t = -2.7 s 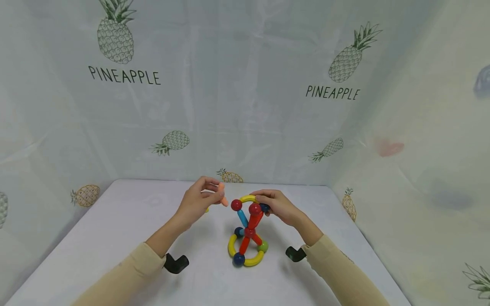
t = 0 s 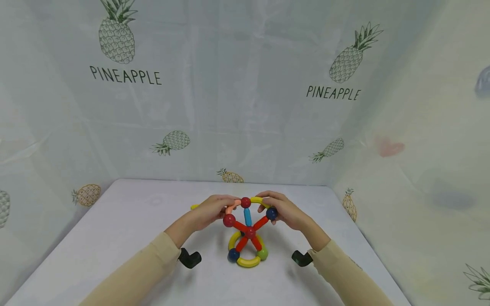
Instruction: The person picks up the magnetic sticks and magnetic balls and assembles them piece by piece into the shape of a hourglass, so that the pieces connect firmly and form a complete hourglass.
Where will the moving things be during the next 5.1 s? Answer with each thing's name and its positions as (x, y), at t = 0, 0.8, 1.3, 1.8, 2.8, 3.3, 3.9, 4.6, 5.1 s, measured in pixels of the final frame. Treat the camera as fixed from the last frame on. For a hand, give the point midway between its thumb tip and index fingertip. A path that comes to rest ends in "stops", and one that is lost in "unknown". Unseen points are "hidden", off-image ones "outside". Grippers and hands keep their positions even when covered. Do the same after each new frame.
pink curved magnetic stick: (232, 206) (242, 201) (243, 200) (247, 200) (248, 198) (251, 195) (250, 193) stops
yellow curved magnetic stick: (196, 207) hidden hidden hidden (202, 207) (201, 212) (221, 203) (256, 219) (257, 219)
left hand: (240, 204) (246, 199) (244, 200) (246, 199) (201, 211) (200, 215) (222, 201) (256, 216) (255, 216)

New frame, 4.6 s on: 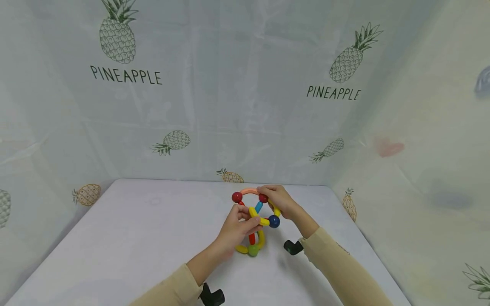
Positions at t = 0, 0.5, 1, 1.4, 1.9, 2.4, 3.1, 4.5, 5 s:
yellow curved magnetic stick: (257, 218) (256, 219) (252, 216) (252, 217) (252, 217) (250, 215) (243, 212) (235, 203) (235, 202)
left hand: (256, 216) (255, 215) (242, 207) (241, 207) (242, 206) (242, 205) (241, 201) (237, 196) (238, 196)

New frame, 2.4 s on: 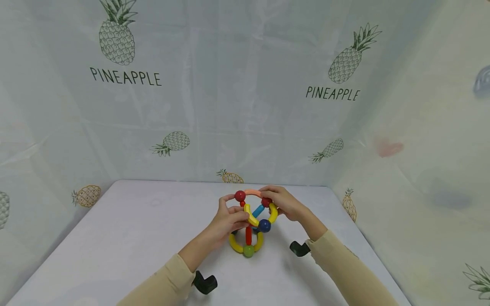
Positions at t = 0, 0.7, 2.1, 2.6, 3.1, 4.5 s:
yellow curved magnetic stick: (250, 216) (243, 213) (235, 204) stops
left hand: (242, 206) (240, 202) (237, 197) stops

